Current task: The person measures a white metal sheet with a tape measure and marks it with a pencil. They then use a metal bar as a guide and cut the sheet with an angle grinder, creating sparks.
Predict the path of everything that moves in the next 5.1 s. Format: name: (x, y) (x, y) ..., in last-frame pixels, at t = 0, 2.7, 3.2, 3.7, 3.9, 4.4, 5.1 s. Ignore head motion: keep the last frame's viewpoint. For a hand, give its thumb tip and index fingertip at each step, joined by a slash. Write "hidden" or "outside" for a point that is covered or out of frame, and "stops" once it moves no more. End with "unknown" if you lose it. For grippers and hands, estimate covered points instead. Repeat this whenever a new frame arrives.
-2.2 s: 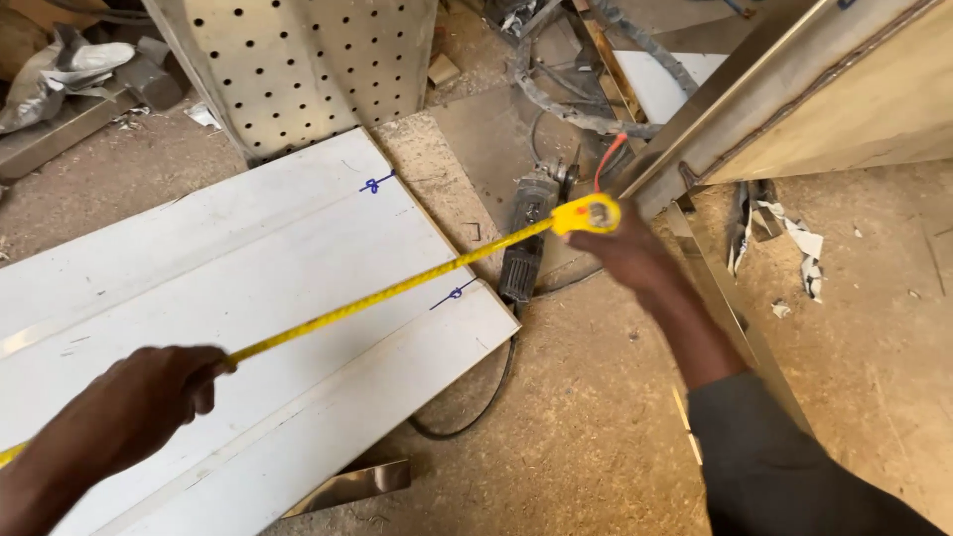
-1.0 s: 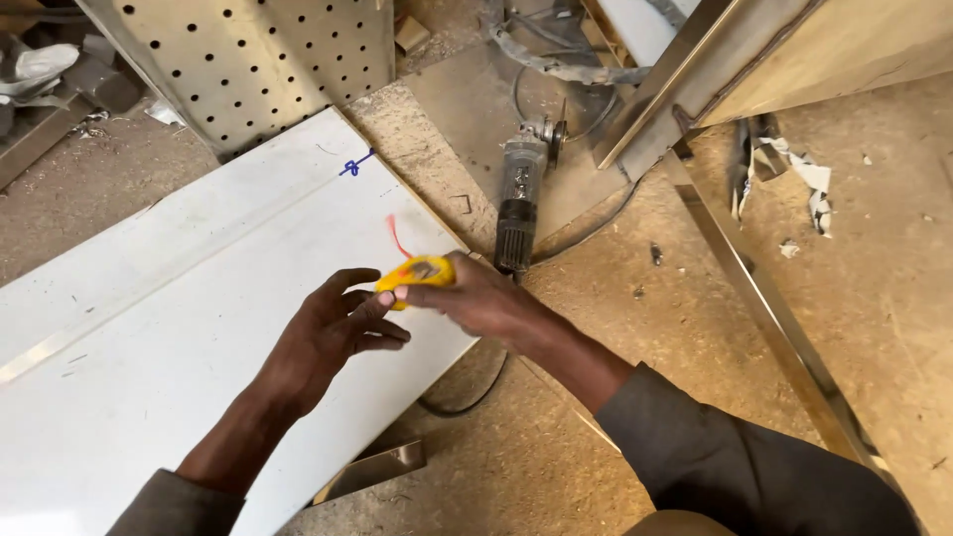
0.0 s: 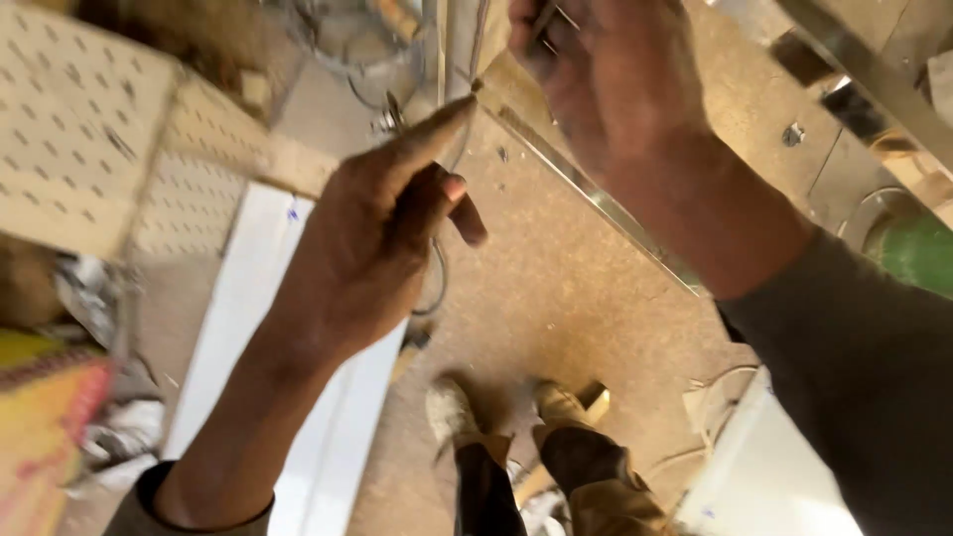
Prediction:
thin metal scribing rod: (564, 18) hidden outside (928, 380) (864, 398) outside outside

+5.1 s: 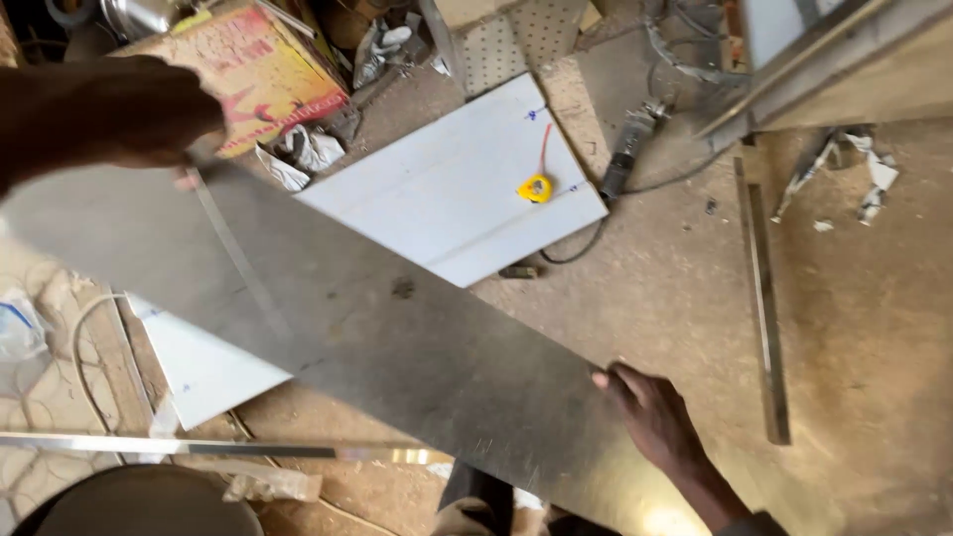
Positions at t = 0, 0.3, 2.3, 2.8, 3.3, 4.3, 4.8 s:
white metal sheet with blue marks: (384, 223) (384, 223) (421, 224) (434, 242) (457, 244) stops
wide flat steel strip: (395, 328) (529, 285) hidden (535, 214) (539, 230) stops
thin metal scribing rod: (238, 256) (364, 124) (432, 130) (460, 121) (525, 154) (542, 155) (542, 155)
left hand: (198, 171)/(195, 145) (294, 142)/(297, 144) (423, 137)/(426, 129) (438, 147)/(445, 146) (496, 167)/(517, 155) stops
right hand: (602, 374)/(612, 398) (611, 316)/(610, 331) unknown

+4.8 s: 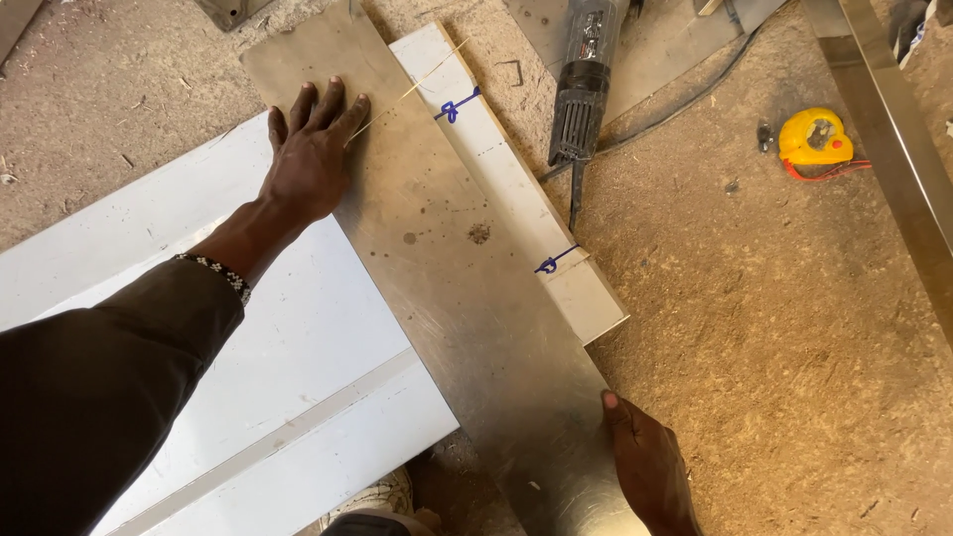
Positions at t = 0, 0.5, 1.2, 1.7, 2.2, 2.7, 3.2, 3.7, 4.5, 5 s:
left hand: (312, 159)/(362, 95) (323, 145)/(361, 91) (335, 139)/(364, 88) (343, 141)/(367, 91) (342, 138)/(368, 90) (345, 136)/(368, 91) (338, 138)/(367, 91) (352, 135)/(368, 87) (339, 141)/(365, 90) (339, 139)/(363, 91)
right hand: (609, 392)/(623, 443) (602, 382)/(611, 431) (600, 383)/(611, 425) (604, 383)/(613, 426) (603, 385)/(613, 425) (604, 386)/(612, 422) (603, 387)/(612, 421) (605, 388)/(614, 421) (568, 366)/(578, 326) (573, 366)/(577, 325)

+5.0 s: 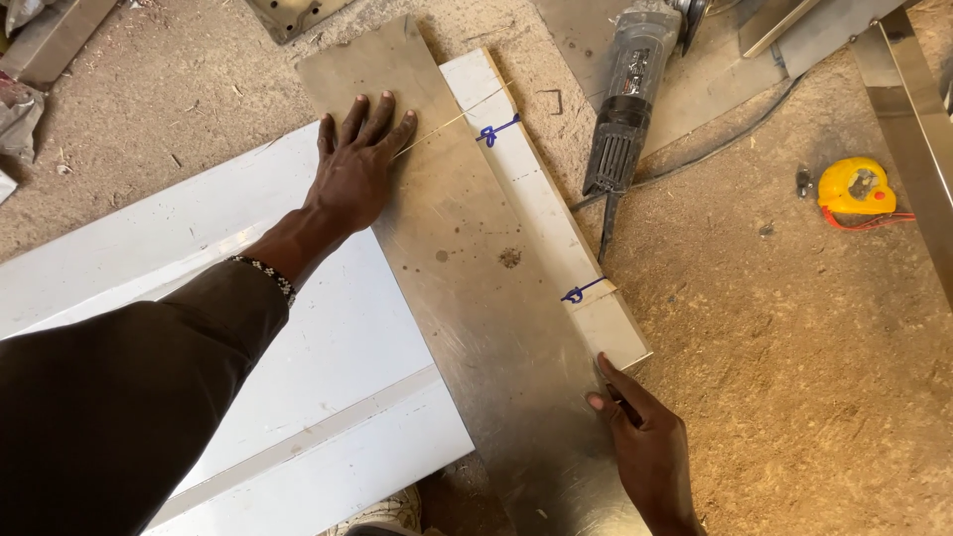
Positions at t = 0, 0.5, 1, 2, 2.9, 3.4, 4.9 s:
thin metal scribing rod: (454, 118) (454, 118) (453, 118) (452, 118) (449, 123) (437, 146) (704, 191)
left hand: (383, 156)/(411, 111) (383, 156)/(414, 112) (385, 156)/(413, 112) (388, 154)/(413, 113) (380, 158)/(412, 113) (392, 157)/(409, 113) (464, 201)/(409, 117)
right hand: (597, 399)/(604, 358) (593, 399)/(603, 359) (595, 397)/(601, 357) (593, 396)/(600, 359) (609, 302)/(593, 302) (453, 153)/(433, 145) (822, 243)/(751, 198)

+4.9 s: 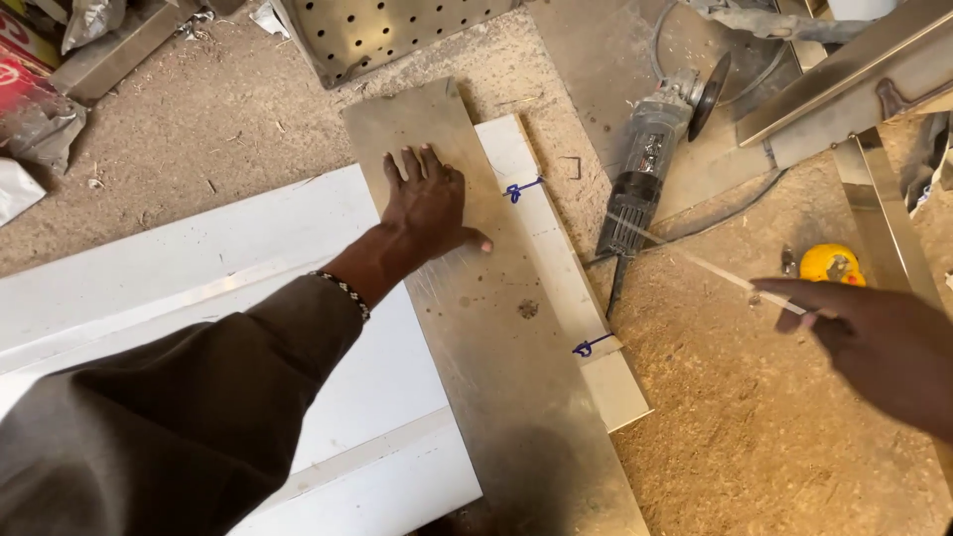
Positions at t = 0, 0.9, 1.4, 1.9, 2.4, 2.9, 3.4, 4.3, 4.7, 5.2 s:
thin metal scribing rod: (718, 271) (654, 235) (479, 130) (481, 136) (500, 189) (624, 356) (635, 365) (722, 474) (741, 464) (746, 491)
right hand: (820, 329)/(758, 282) (529, 151)/(509, 149) (499, 137)/(497, 150) (507, 139)/(495, 150) (531, 190)/(512, 189) (522, 224)/(511, 224) (521, 212)/(510, 209) (599, 358)/(585, 360) (600, 365)/(586, 362) (619, 372)/(603, 366)

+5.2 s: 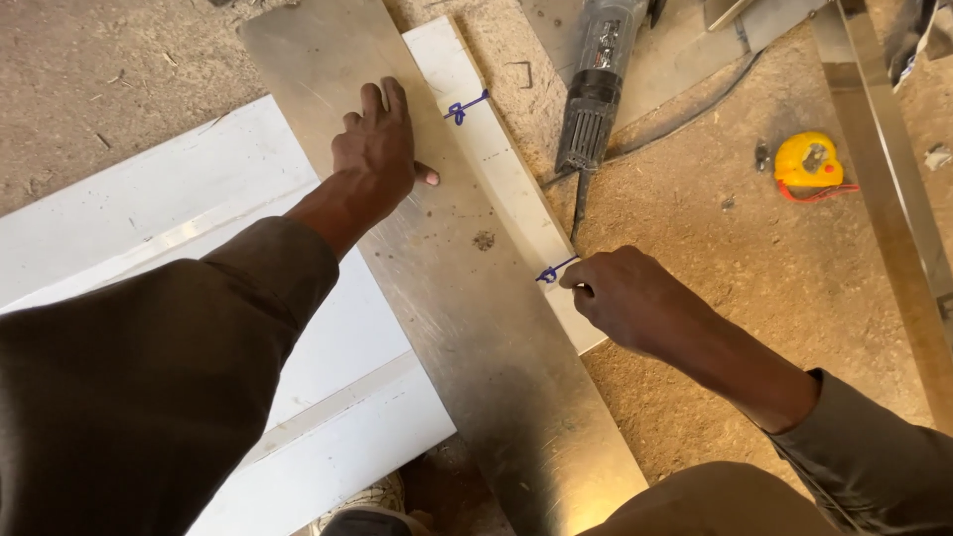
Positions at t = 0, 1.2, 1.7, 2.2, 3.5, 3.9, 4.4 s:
thin metal scribing rod: (715, 395) (598, 368) (686, 395) (591, 251) (682, 367) (676, 376) (581, 280)
left hand: (439, 180)/(387, 89) (439, 181)/(392, 89) (438, 177)/(390, 75) (453, 199)/(395, 93) stops
right hand: (581, 291)/(566, 287) (620, 390)/(614, 403) (560, 262)/(545, 242) (476, 129)/(460, 119) (528, 258)/(530, 267) (528, 255)/(527, 256) (456, 119)/(443, 115)

